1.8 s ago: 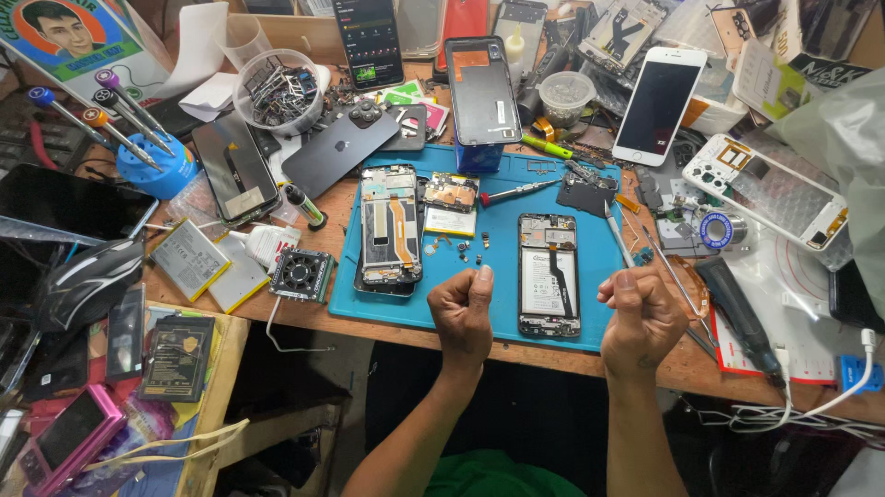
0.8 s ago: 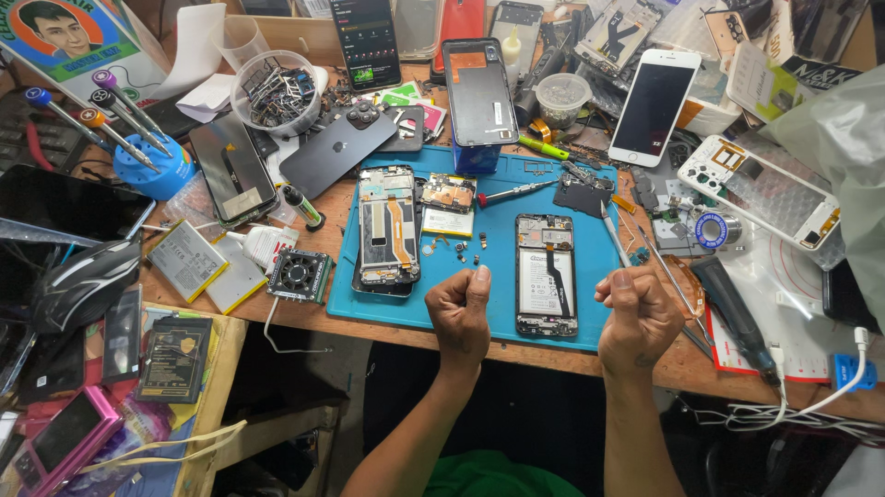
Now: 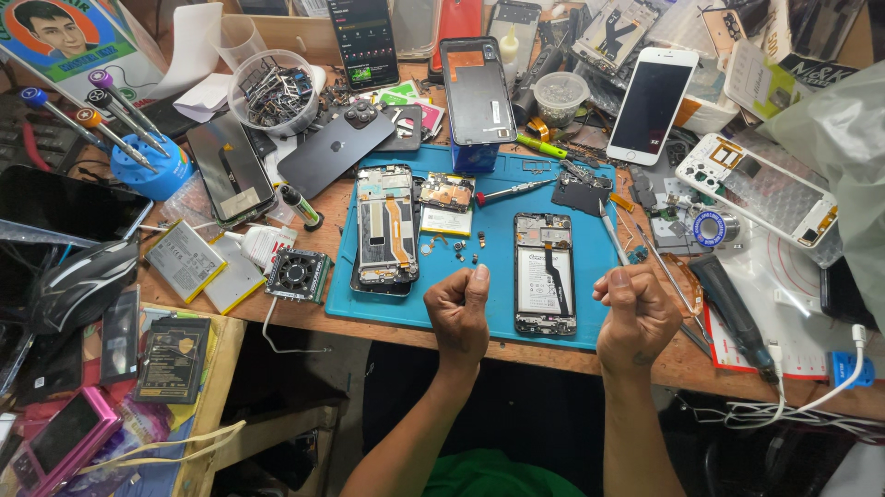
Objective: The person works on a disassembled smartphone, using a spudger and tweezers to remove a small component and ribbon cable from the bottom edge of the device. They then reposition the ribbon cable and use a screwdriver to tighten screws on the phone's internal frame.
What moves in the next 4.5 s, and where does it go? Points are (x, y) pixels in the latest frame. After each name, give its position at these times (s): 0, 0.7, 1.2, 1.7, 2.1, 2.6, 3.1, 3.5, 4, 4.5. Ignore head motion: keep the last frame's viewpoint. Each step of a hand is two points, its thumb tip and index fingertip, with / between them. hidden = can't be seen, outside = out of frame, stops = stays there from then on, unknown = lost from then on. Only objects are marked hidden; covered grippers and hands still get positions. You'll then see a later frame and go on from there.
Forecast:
left hand: (480, 267)/(472, 313) (480, 267)/(477, 313) (481, 268)/(472, 314) (494, 270)/(481, 313) (513, 277)/(514, 296) (517, 278)/(519, 290) (533, 309)/(517, 277) (535, 315)/(503, 272) (545, 309)/(512, 265) (535, 291)/(504, 244)
right hand: (620, 274)/(612, 305) (620, 275)/(610, 304) (619, 274)/(611, 304) (614, 273)/(608, 304) (611, 271)/(602, 296) (602, 286)/(606, 272) (558, 311)/(582, 285) (558, 314)/(580, 289) stops

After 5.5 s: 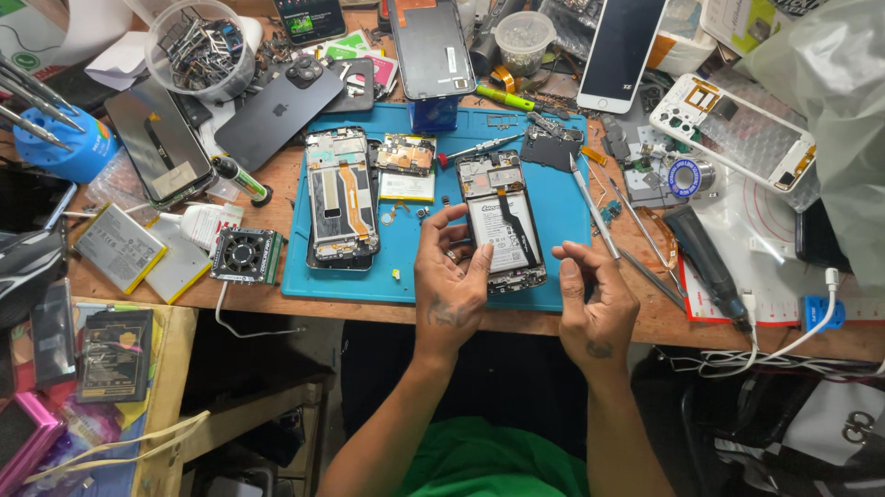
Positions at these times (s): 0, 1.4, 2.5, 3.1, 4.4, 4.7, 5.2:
opened smartphone with white battery and black ribbon cable: (501, 221) (517, 235) (515, 240) (512, 237) (486, 213) stops
small teal circuit board with thin white wire: (610, 211) (610, 211) (624, 207) (683, 204) (580, 268) (578, 270) (553, 265)
left hand: (491, 244)/(469, 209) (519, 286)/(486, 221) (512, 267)/(480, 219) (508, 259)/(493, 231) (491, 251)/(478, 239) (492, 249)/(480, 237) (473, 255)/(471, 239)
right hand: (567, 263)/(567, 247) (618, 213)/(628, 207) (601, 217)/(633, 203) (663, 208)/(690, 188) (589, 275)/(600, 253) (587, 275)/(599, 259) (565, 262)/(582, 239)

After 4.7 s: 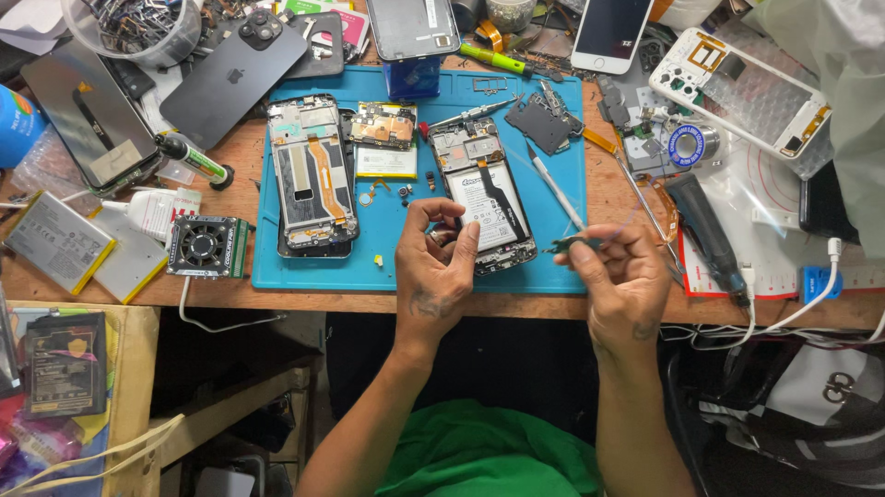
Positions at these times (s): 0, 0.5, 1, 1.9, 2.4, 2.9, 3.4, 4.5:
small teal circuit board with thin white wire: (570, 244) (542, 239) stops
white-handled pry tool: (557, 195) (557, 195) (572, 189) (586, 284) (543, 317) (540, 316) (541, 315) (532, 321)
left hand: (477, 225)/(464, 211) (457, 231)/(454, 213) (462, 228)/(460, 218) (490, 244)/(461, 206) (482, 263)/(462, 212) (478, 279)/(465, 216) (485, 278)/(474, 241) (484, 280)/(474, 247)
right hand: (578, 248)/(591, 231) (556, 235)/(573, 210) (580, 213)/(590, 186) (596, 314)/(583, 273) (517, 307)/(521, 285) (517, 299)/(523, 281) (512, 297)/(528, 292) (506, 297)/(524, 308)

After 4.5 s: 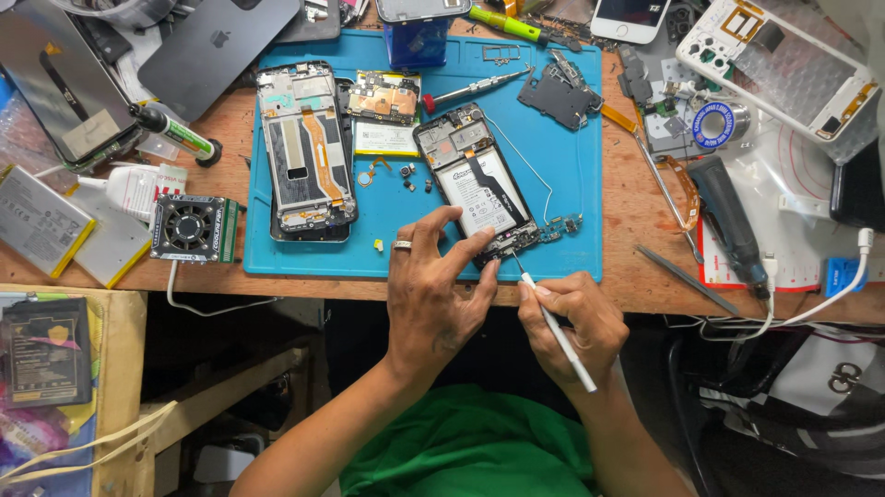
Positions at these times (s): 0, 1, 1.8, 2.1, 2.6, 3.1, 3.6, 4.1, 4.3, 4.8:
white-handled pry tool: (557, 329) (556, 331) (554, 329) (552, 329) (556, 328) (555, 330) (620, 254) (601, 238) stops
right hand: (519, 287)/(539, 300) (518, 286)/(538, 299) (519, 285)/(537, 298) (518, 287)/(536, 298) (521, 286)/(541, 299) (521, 290)/(538, 301) (568, 271)/(575, 250) (550, 250)/(571, 236) stops

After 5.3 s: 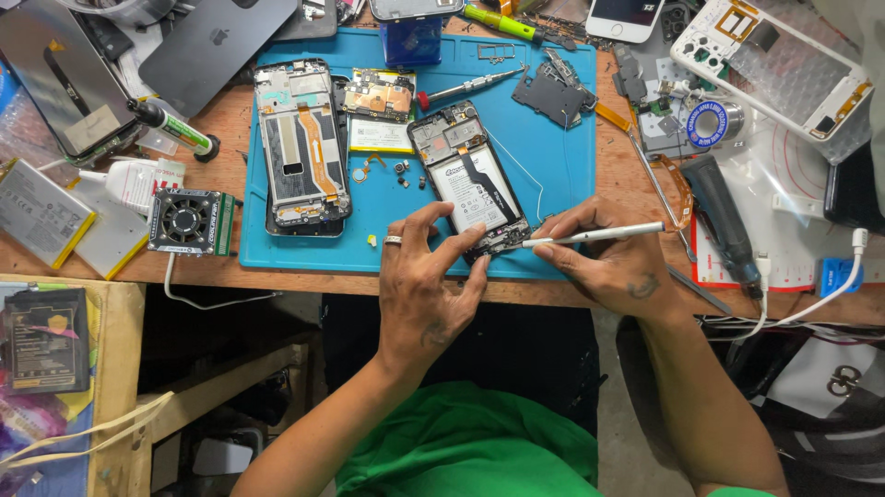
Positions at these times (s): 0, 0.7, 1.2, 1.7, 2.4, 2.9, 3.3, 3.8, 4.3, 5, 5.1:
white-handled pry tool: (590, 235) (589, 234) (589, 237) (600, 276) (530, 322) (534, 330) stops
right hand: (543, 249)/(560, 235) (545, 249)/(562, 235) (546, 248)/(563, 235) (555, 260)/(581, 254) (512, 290)/(537, 305) stops

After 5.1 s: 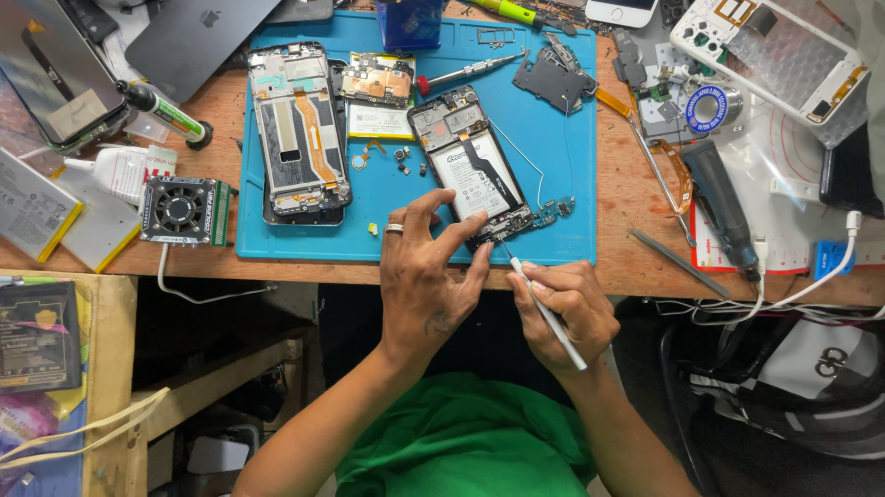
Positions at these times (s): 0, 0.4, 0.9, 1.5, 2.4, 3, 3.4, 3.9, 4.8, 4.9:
opened smartphone with white battery and black ribbon cable: (470, 166) (470, 166) (470, 166) (470, 166) (470, 166) (470, 166) (478, 162) (471, 152) (473, 148) (463, 147)
white-handled pry tool: (546, 312) (570, 304) (612, 282) (570, 290) (694, 232) (594, 148) stops
left hand: (489, 251)/(480, 217) (490, 251)/(480, 220) (489, 253)/(483, 220) (490, 253)/(482, 219) (465, 247)/(445, 186) (462, 247)/(421, 188) (481, 191)/(442, 147) (473, 188)/(473, 171) (477, 169)/(476, 152) (469, 169)/(470, 159)
right hand: (511, 277)/(535, 292) (524, 279)/(548, 280) (566, 255)/(588, 251) (527, 259)/(549, 265) (633, 217)/(645, 224) (562, 182)/(560, 166) (536, 188)/(531, 162) (623, 185)/(617, 167) (519, 295)/(526, 283) (557, 249)/(559, 235)

